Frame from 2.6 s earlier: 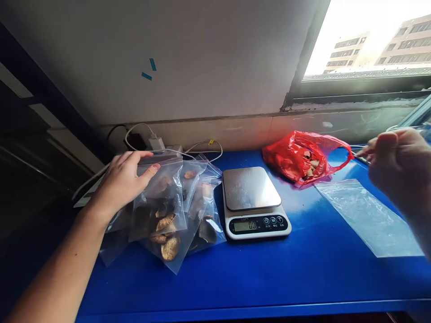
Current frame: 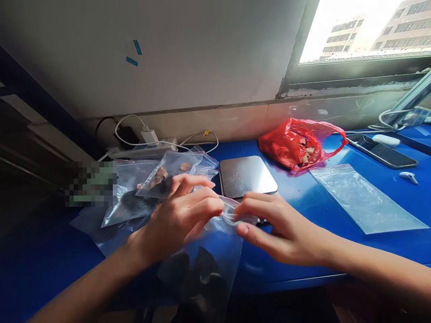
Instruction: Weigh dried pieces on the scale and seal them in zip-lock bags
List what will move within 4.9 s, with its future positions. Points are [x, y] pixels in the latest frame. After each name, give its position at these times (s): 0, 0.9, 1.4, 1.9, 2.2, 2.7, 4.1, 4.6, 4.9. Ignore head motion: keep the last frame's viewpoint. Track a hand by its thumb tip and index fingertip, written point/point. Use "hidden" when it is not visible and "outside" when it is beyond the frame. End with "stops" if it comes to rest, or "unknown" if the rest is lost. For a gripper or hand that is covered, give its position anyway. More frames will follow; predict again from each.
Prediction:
clear zip-lock bag: [205, 258] [220, 173] [364, 142] [320, 119] [330, 97] [286, 150] [252, 259] [258, 239] [262, 257]
left hand: [213, 207]/[220, 215] [171, 170]/[156, 168] [187, 181]/[173, 159] [198, 182]/[191, 163] [197, 187]/[196, 167] [200, 197]/[204, 165] [235, 223]/[243, 220] [216, 199]/[212, 213] [227, 220]/[228, 230]
right hand: [236, 226]/[234, 222] [246, 191]/[240, 190] [382, 144]/[397, 152] [338, 86]/[341, 103] [343, 64]/[350, 83] [326, 143]/[321, 138] [255, 215]/[254, 226] [272, 186]/[280, 201] [250, 215]/[242, 212]

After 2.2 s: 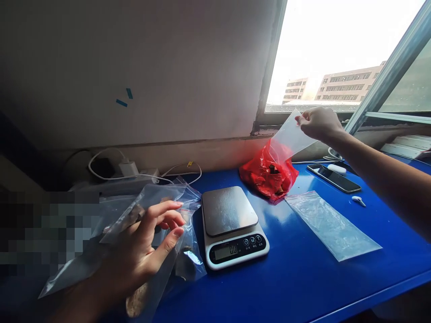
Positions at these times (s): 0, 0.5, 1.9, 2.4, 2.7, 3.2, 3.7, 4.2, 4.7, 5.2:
clear zip-lock bag: [291, 139] [261, 188] [237, 319] [242, 289] [248, 313] outside [238, 293] [224, 299] [227, 293] [236, 288]
left hand: [179, 228]/[180, 206] [181, 243]/[188, 203] [219, 269]/[228, 263] [199, 241]/[195, 258] [210, 266]/[212, 279] [219, 276]/[216, 299] [190, 265]/[195, 281] [184, 252]/[186, 264] [187, 244]/[193, 252] [189, 242]/[196, 247]
right hand: [295, 118]/[303, 130] [288, 184]/[285, 179] [240, 257]/[239, 270] [254, 221]/[262, 237] [235, 257]/[227, 254] [229, 269]/[236, 280] [246, 222]/[247, 231] [249, 225]/[248, 235] [250, 218]/[251, 227] [246, 220]/[246, 224]

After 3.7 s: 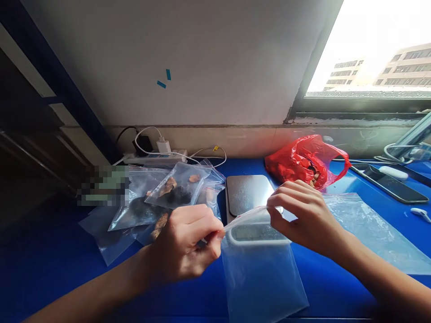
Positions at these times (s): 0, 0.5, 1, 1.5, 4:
clear zip-lock bag: [261, 265] [248, 266] [252, 262] [259, 260] [376, 224]
left hand: [217, 231]/[222, 245] [211, 221]/[212, 230] [214, 215]/[218, 222] [215, 214]/[220, 219] [190, 191]/[195, 178]
right hand: [271, 207]/[271, 215] [275, 211]/[272, 219] [277, 204]/[277, 212] [272, 204]/[271, 209] [339, 190]/[344, 184]

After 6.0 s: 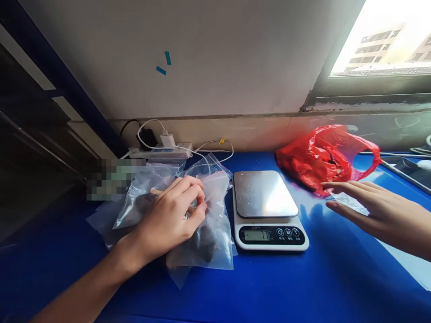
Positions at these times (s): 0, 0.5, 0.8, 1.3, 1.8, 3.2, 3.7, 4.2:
clear zip-lock bag: [201, 224] [221, 258] [242, 287] [252, 287] [256, 293] [236, 267] [245, 160] outside
red plastic bag: [320, 159] [320, 159] [320, 159] [320, 159] [320, 159] [320, 159] [320, 159] [329, 159]
left hand: [201, 199]/[200, 207] [228, 225]/[228, 235] [247, 251]/[257, 253] [250, 267]/[257, 272] [250, 257]/[272, 265] [225, 207]/[232, 210] [203, 142]/[195, 141] [309, 149]/[310, 147]
right hand: [330, 207]/[326, 190] [306, 201]/[295, 207] [263, 218]/[266, 241] [272, 246]/[281, 257] [272, 270]/[281, 275] [281, 249]/[293, 263] [291, 208]/[276, 192] outside

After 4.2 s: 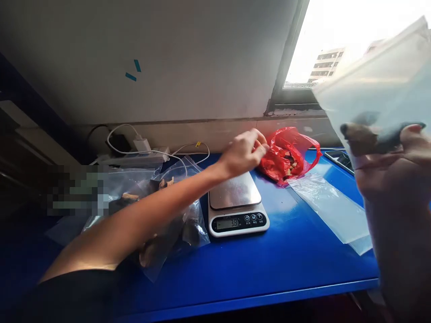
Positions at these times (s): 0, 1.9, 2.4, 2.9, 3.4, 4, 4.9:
clear zip-lock bag: [377, 103] [302, 123] [325, 116] [297, 139] [225, 187] [230, 275] [247, 265]
right hand: [393, 132]/[381, 131] [316, 104]/[313, 102] [364, 94]/[355, 95] [337, 125]/[323, 124] [272, 174]/[262, 174] [247, 239]/[251, 250] [243, 213]/[246, 216]

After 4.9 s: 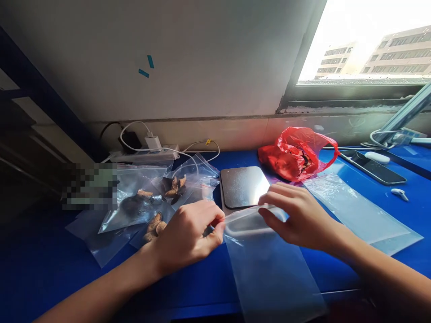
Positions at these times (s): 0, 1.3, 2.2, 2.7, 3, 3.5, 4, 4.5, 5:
clear zip-lock bag: [269, 265] [281, 288] [271, 283] [267, 267] [255, 252] [282, 237] [368, 201] [356, 212] [356, 212]
clear zip-lock bag with dried pieces: [182, 183] [182, 183] [182, 183] [182, 183] [182, 183] [182, 183] [187, 180] [191, 188] [220, 252]
left hand: [222, 223]/[220, 233] [234, 241]/[230, 254] [228, 255]/[227, 274] [216, 242]/[216, 260] [207, 219]/[209, 232] [224, 230]/[231, 222] [192, 180]/[188, 169] [190, 178]/[191, 180] [211, 235]/[209, 247]
right hand: [262, 212]/[265, 215] [247, 236]/[250, 242] [258, 238]/[262, 245] [277, 201]/[279, 208] [289, 199]/[280, 195] [301, 190]/[300, 194] [350, 170]/[350, 169] [295, 172]/[288, 165] [275, 201]/[275, 208]

